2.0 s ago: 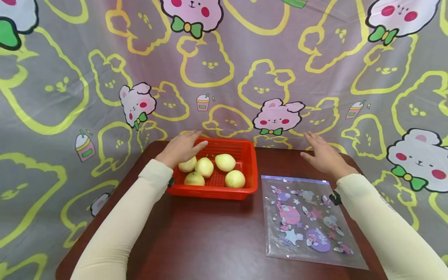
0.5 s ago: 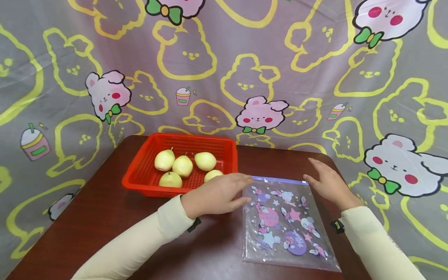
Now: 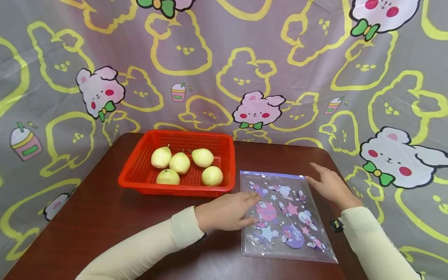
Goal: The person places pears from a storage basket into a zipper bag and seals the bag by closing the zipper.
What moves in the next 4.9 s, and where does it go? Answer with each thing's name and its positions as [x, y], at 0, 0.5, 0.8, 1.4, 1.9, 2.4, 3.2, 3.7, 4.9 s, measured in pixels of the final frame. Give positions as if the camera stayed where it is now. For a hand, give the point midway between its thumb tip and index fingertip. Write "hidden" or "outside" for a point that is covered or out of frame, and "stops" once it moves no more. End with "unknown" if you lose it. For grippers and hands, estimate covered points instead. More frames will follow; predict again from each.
clear printed zipper bag: [283, 213] [283, 213] [283, 213] [283, 213] [286, 213] [286, 210] [290, 211] [292, 214] [288, 190]
left hand: [259, 210] [256, 214] [250, 214] [250, 210] [250, 204] [252, 197] [253, 194] [256, 195] [257, 175]
right hand: [309, 171] [307, 179] [305, 182] [303, 184] [307, 182] [312, 177] [319, 171] [316, 173] [327, 151]

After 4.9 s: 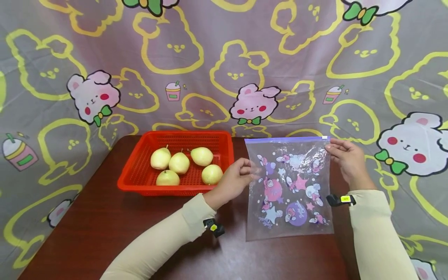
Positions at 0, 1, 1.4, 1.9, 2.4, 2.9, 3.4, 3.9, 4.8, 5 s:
clear printed zipper bag: [289, 186] [287, 161] [291, 162] [287, 161] [286, 157] [279, 152] [276, 148] [275, 148] [271, 156] [270, 155]
left hand: [256, 172] [249, 149] [254, 132] [266, 125] [266, 122] [268, 118] [267, 117] [263, 115] [256, 114] [258, 113]
right hand: [328, 144] [344, 127] [347, 126] [343, 127] [343, 121] [309, 121] [282, 126] [283, 131] [295, 154] [297, 162]

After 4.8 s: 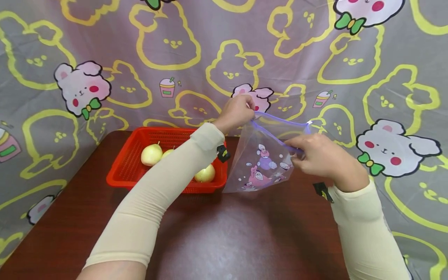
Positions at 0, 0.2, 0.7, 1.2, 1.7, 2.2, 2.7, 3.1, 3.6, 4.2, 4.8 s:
clear printed zipper bag: [266, 154] [265, 154] [265, 154] [264, 148] [270, 145] [267, 153] [268, 157] [267, 163] [266, 166] [266, 157] [268, 158]
left hand: [252, 113] [254, 113] [257, 112] [259, 109] [268, 120] [269, 124] [272, 130] [275, 130] [272, 130] [244, 119] [219, 136]
right hand: [288, 154] [290, 161] [291, 162] [283, 165] [288, 144] [302, 137] [283, 144] [275, 146] [273, 140] [282, 134] [285, 133]

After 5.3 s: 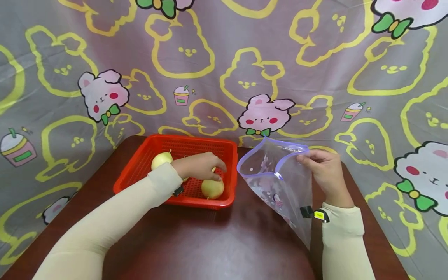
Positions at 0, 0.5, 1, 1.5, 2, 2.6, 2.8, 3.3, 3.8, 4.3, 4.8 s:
clear printed zipper bag: [280, 184] [283, 181] [282, 183] [282, 184] [283, 184] [283, 186] [282, 186] [277, 185] [270, 182] [267, 185] [270, 187]
yellow pear: [213, 187] [214, 185] [215, 185] [215, 180] [216, 178] [216, 175] [218, 173] [227, 160] [244, 159] [251, 170] [251, 187]
left hand: [224, 177] [224, 185] [221, 189] [223, 180] [219, 176] [219, 178] [222, 174] [230, 161] [247, 160] [251, 175] [249, 193]
right hand: [298, 156] [299, 156] [297, 156] [296, 157] [297, 157] [296, 158] [295, 159] [287, 160] [278, 156] [273, 158] [275, 157]

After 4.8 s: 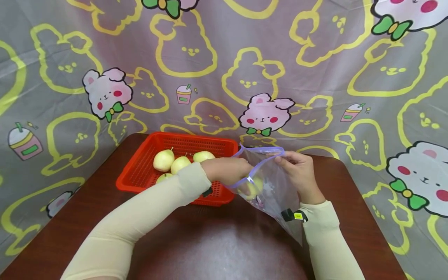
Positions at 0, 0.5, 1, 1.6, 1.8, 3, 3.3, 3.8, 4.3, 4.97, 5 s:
yellow pear: [251, 186] [256, 196] [270, 193] stops
left hand: [249, 192] [249, 194] [253, 195] [251, 184] [250, 182] [239, 167] [233, 164] [225, 158] [219, 152] [214, 151] [214, 151]

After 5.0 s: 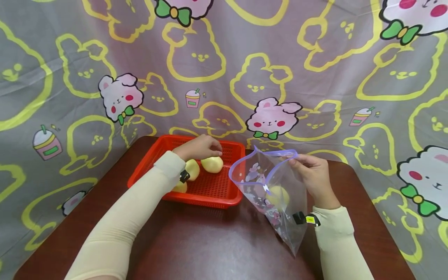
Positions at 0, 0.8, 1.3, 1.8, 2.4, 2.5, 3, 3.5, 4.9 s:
yellow pear: [212, 164] [213, 164] [214, 164] [215, 164] [219, 166] [219, 165] [219, 165] [218, 165] [221, 163]
left hand: [221, 154] [214, 158] [213, 159] [216, 161] [220, 163] [220, 164] [221, 164] [221, 161] [224, 161]

